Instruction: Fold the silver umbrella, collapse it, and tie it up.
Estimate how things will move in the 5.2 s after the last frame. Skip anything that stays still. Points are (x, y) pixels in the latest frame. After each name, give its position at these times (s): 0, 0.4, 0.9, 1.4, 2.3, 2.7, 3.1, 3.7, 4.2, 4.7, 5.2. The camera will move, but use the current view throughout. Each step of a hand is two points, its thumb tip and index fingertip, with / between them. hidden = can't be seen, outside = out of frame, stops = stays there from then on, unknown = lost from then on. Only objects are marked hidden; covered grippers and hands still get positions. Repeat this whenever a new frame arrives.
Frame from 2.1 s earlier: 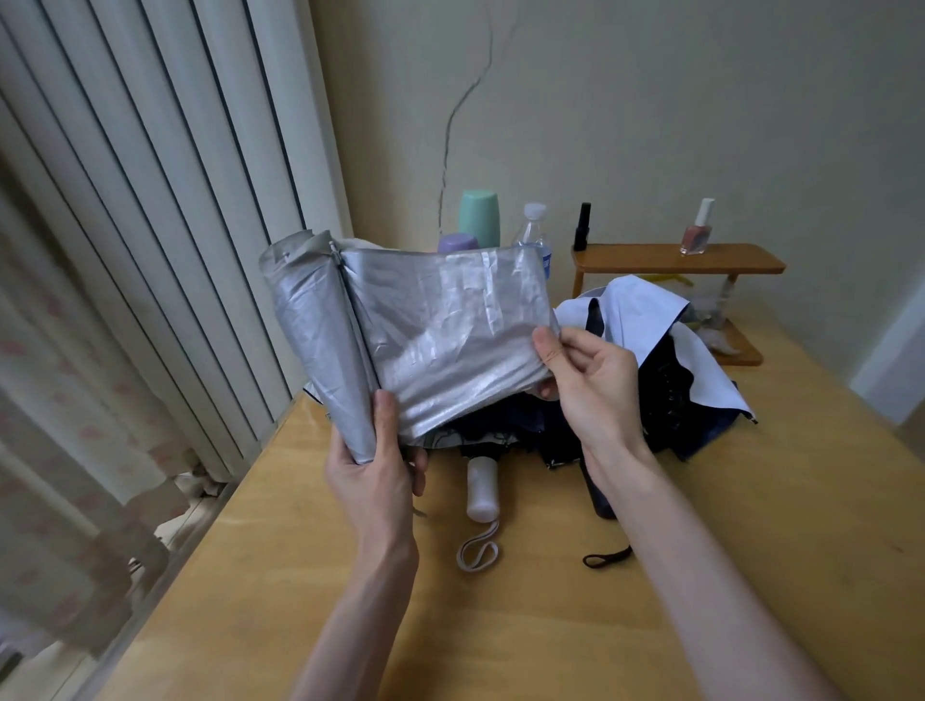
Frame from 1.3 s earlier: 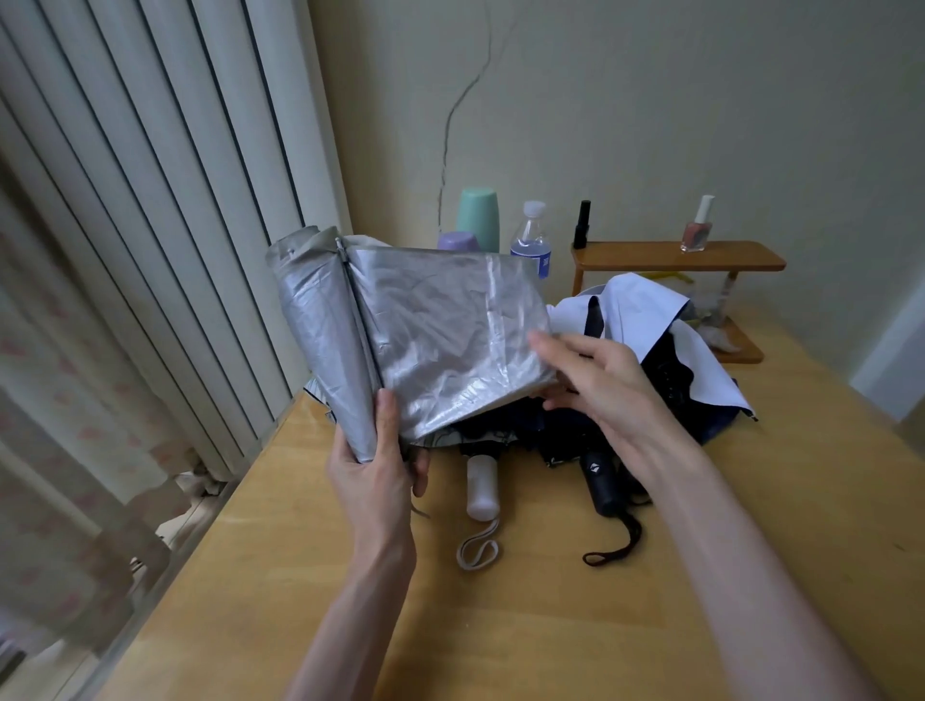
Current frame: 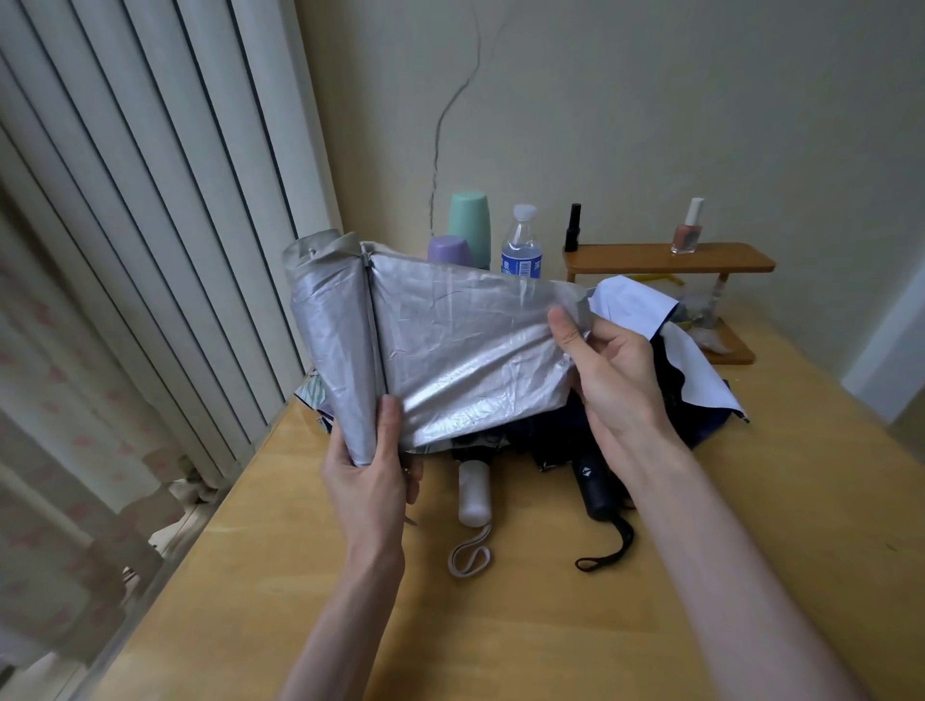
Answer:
silver folding umbrella: (397, 351) (398, 352) (405, 350) (419, 358) (379, 342) (396, 340) (425, 339) (479, 356) (485, 355) (488, 368) (483, 370)
left hand: (394, 399)/(391, 425) (392, 400)/(385, 429) (398, 402)/(391, 430) (460, 440)/(381, 369) (371, 398)/(349, 339) (379, 392)/(357, 340) (402, 397)/(319, 346) (390, 395)/(402, 407) (374, 391)/(390, 379) (399, 412)/(384, 372) (372, 396)/(393, 384)
right hand: (554, 314)/(541, 317) (576, 300)/(550, 312) (554, 311)/(538, 316) (533, 291)/(522, 309) (333, 239)/(321, 232) (370, 268)/(429, 204) (432, 258)/(456, 235) (474, 280)/(477, 244) (481, 257)/(494, 233) (471, 282)/(492, 253) (465, 283)/(491, 254)

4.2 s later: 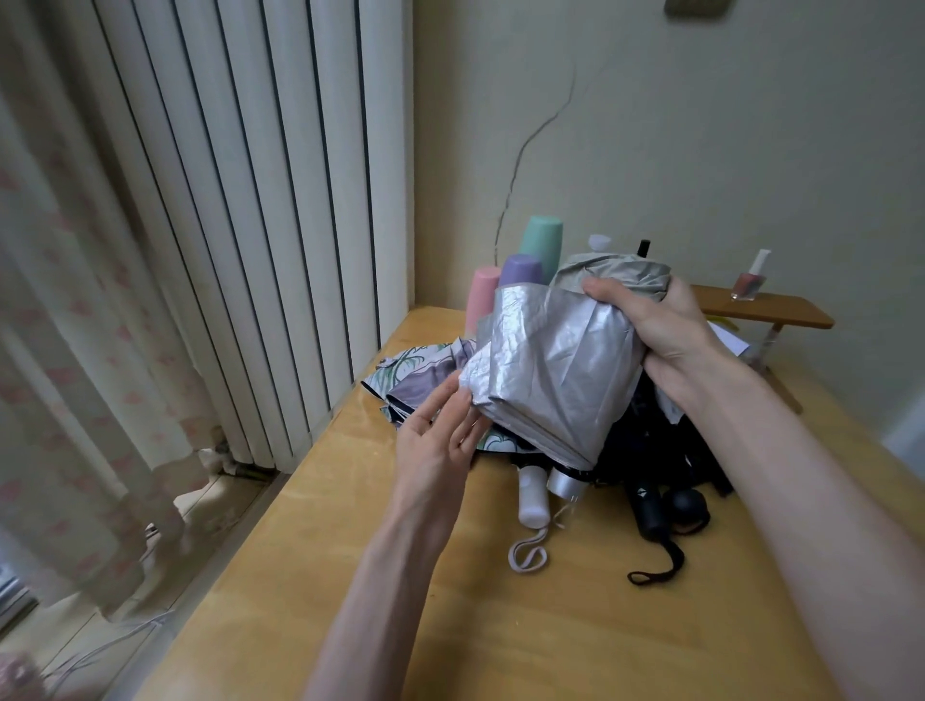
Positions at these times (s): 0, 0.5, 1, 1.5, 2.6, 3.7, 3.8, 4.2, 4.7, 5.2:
silver folding umbrella: (572, 370) (573, 382) (569, 383) (564, 371) (555, 362) (478, 347) (478, 348) (479, 346) (472, 346) (464, 348)
left hand: (468, 388)/(479, 379) (485, 410)/(472, 373) (466, 392)/(481, 384) (513, 405)/(495, 385) (530, 456)/(515, 352) (449, 383)/(450, 411) (449, 383)/(450, 409) (450, 382)/(446, 403) (446, 382)/(442, 399) (447, 385)/(441, 410)
right hand: (582, 281)/(592, 260) (570, 302)/(587, 278) (565, 302)/(587, 279) (556, 293)/(594, 263) (535, 283)/(545, 264) (593, 315)/(602, 325) (598, 337)/(602, 342) (609, 346)/(621, 317) (590, 377)/(585, 342) (552, 397)/(577, 359)

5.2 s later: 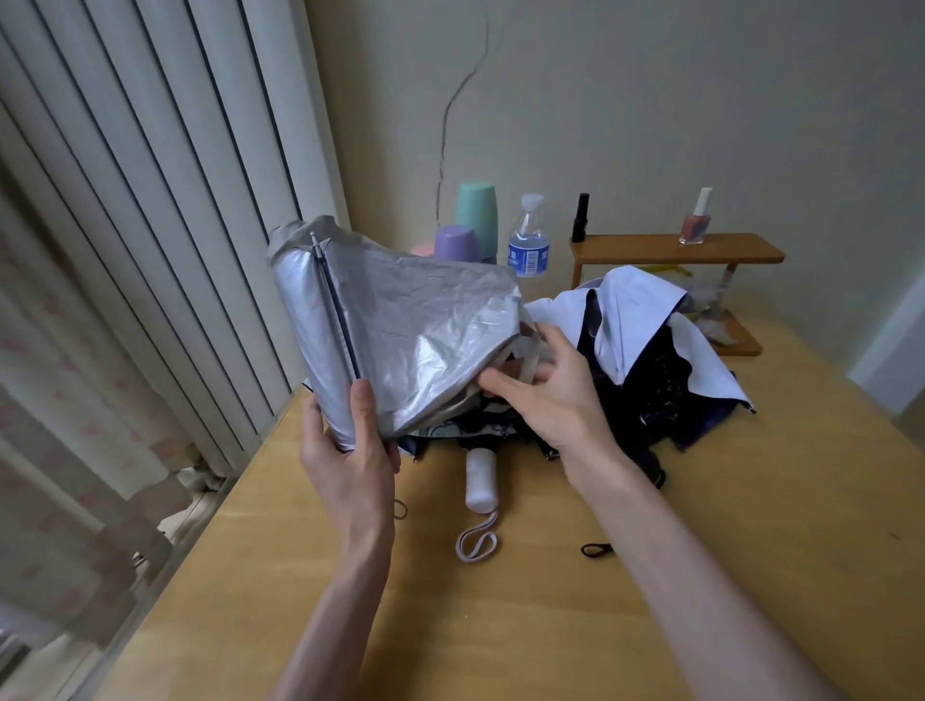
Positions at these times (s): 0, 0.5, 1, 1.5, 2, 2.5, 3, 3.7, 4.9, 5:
silver folding umbrella: (376, 335) (348, 336) (348, 335) (367, 335) (380, 339) (399, 344) (406, 352) (423, 337) (451, 426) (446, 419)
left hand: (358, 379)/(361, 405) (336, 379)/(343, 411) (337, 380)/(334, 397) (357, 383)/(343, 396) (365, 386)/(342, 395) (450, 401)/(409, 377) (401, 381)/(417, 411) (384, 392)/(411, 453) (477, 403)/(451, 373) (462, 394)/(436, 377)
right hand: (482, 374)/(504, 330) (501, 363)/(504, 327) (501, 367)/(497, 336) (518, 339)/(510, 338) (541, 320)/(533, 324) (393, 242)/(399, 257) (320, 250)/(308, 240) (388, 251)/(425, 250) (334, 276)/(382, 285) (369, 245)/(400, 247)

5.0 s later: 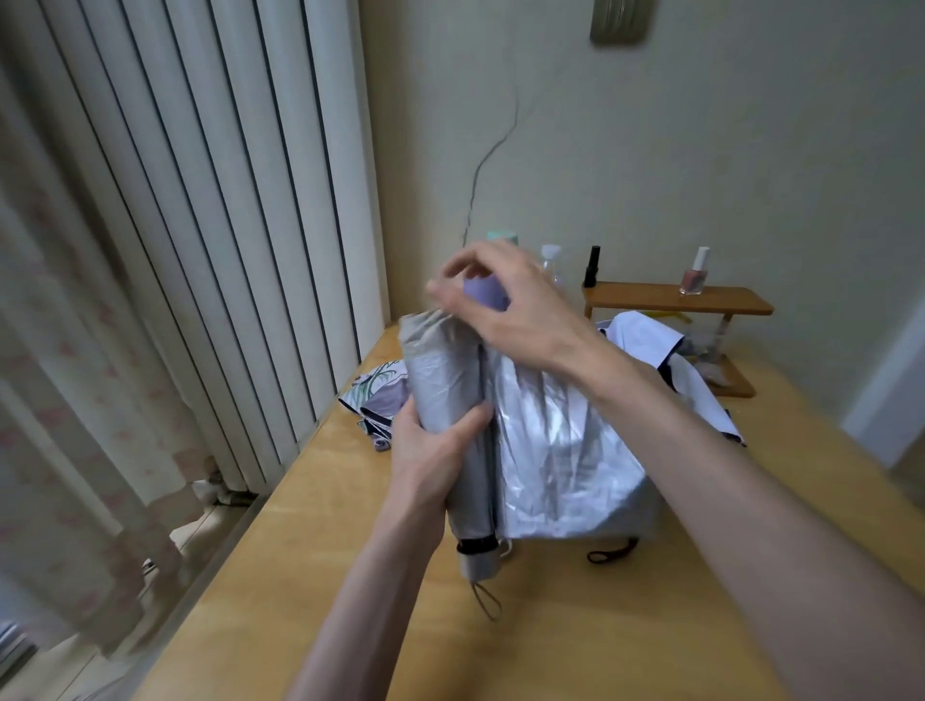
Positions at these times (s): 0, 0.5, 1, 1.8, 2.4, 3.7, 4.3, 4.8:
silver folding umbrella: (477, 431) (427, 385) (440, 379) (452, 365) (446, 369) (455, 381) (502, 418) (495, 428)
left hand: (492, 410)/(470, 395) (434, 374)/(409, 392) (474, 386)/(459, 372) (497, 369)/(456, 357) (486, 359)/(443, 354) (484, 358)/(423, 351) (505, 382)/(509, 382) (498, 397)/(491, 387)
right hand: (432, 286)/(451, 288) (482, 493)/(505, 457) (511, 449)/(512, 439) (532, 427)/(518, 444) (525, 431)/(517, 429) (509, 443)/(500, 455) (527, 371)/(533, 377) (510, 397)/(523, 397)

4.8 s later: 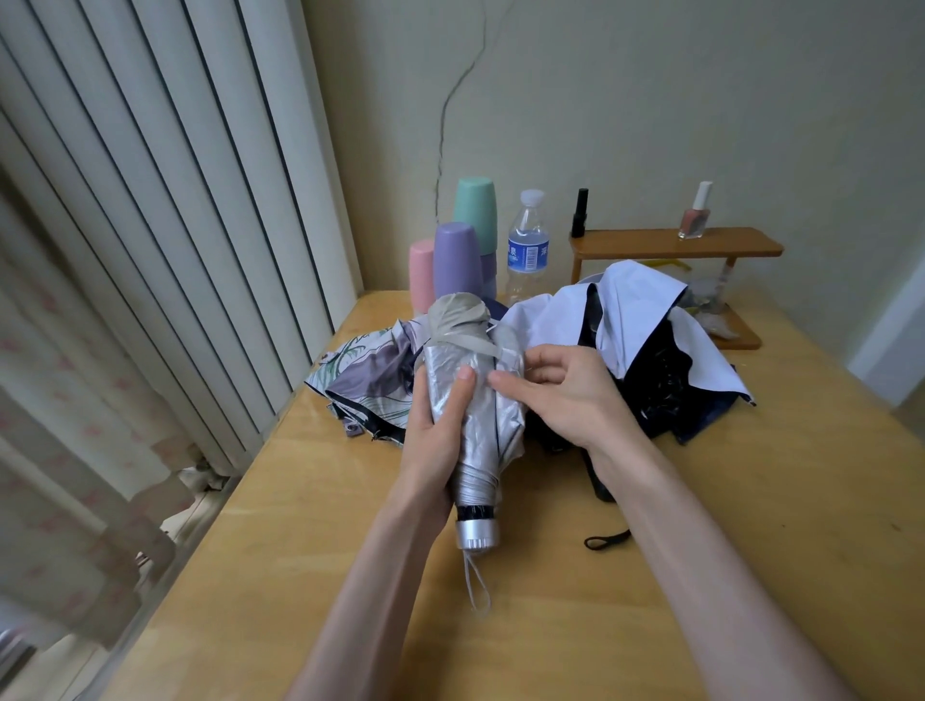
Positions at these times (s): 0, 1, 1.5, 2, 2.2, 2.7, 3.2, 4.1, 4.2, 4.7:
silver folding umbrella: (474, 408) (476, 418) (486, 422) (484, 426) (485, 423) (474, 418) (490, 402) (514, 386) (515, 390) (508, 393)
left hand: (475, 372)/(469, 360) (488, 377)/(467, 355) (508, 388)/(487, 356) (482, 385)/(500, 407) (508, 385)/(510, 389) (476, 372)/(481, 366) (461, 363)/(431, 350) (500, 428)/(496, 351) (515, 433)/(503, 355) (502, 445)/(484, 362)
right hand: (489, 371)/(504, 370) (533, 315)/(508, 350) (510, 285)/(485, 306) (393, 317)/(390, 323) (396, 339)/(393, 335) (452, 366)/(437, 328) (466, 362)/(490, 344) (491, 350)/(528, 337) (484, 350)/(527, 326) (486, 348)/(520, 335)

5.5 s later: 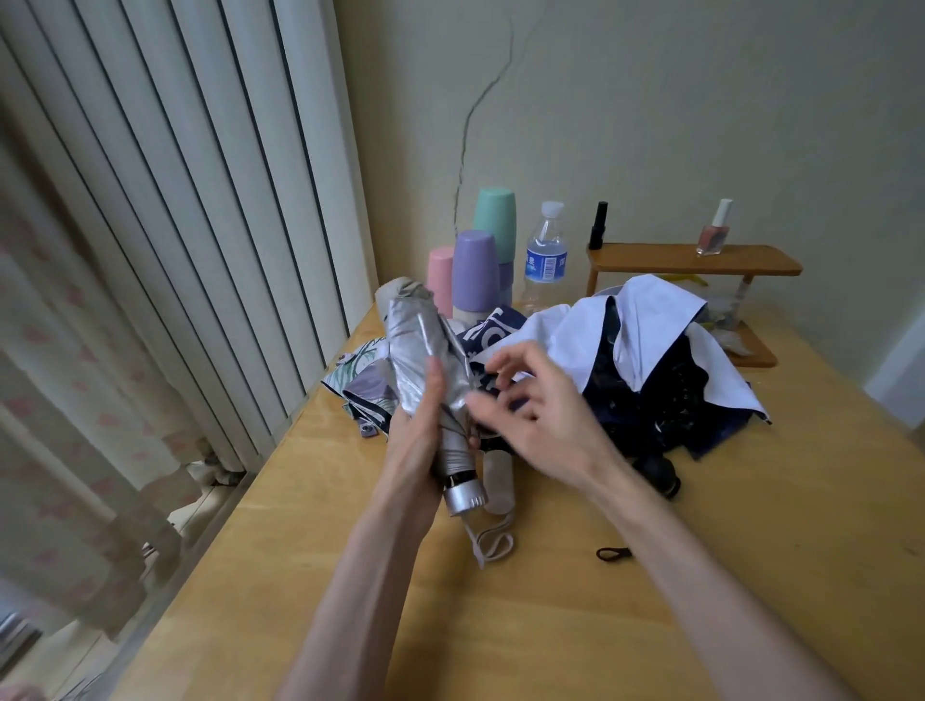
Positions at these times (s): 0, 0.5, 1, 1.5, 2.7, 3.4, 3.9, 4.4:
silver folding umbrella: (431, 383) (410, 366) (408, 388) (388, 398) (381, 405) (420, 384) (450, 346) (447, 359)
left hand: (430, 354)/(471, 374) (394, 364)/(449, 354) (415, 360)/(430, 362) (426, 375)/(427, 365) (416, 375)/(414, 369) (459, 361)/(449, 351) (504, 322)/(498, 321) (492, 330)/(488, 326)
right hand: (457, 411)/(482, 378) (461, 435)/(482, 407) (475, 426)/(485, 415) (471, 428)/(479, 414) (469, 444)/(469, 427) (504, 430)/(502, 411) (542, 408)/(539, 368) (529, 410)/(532, 379)

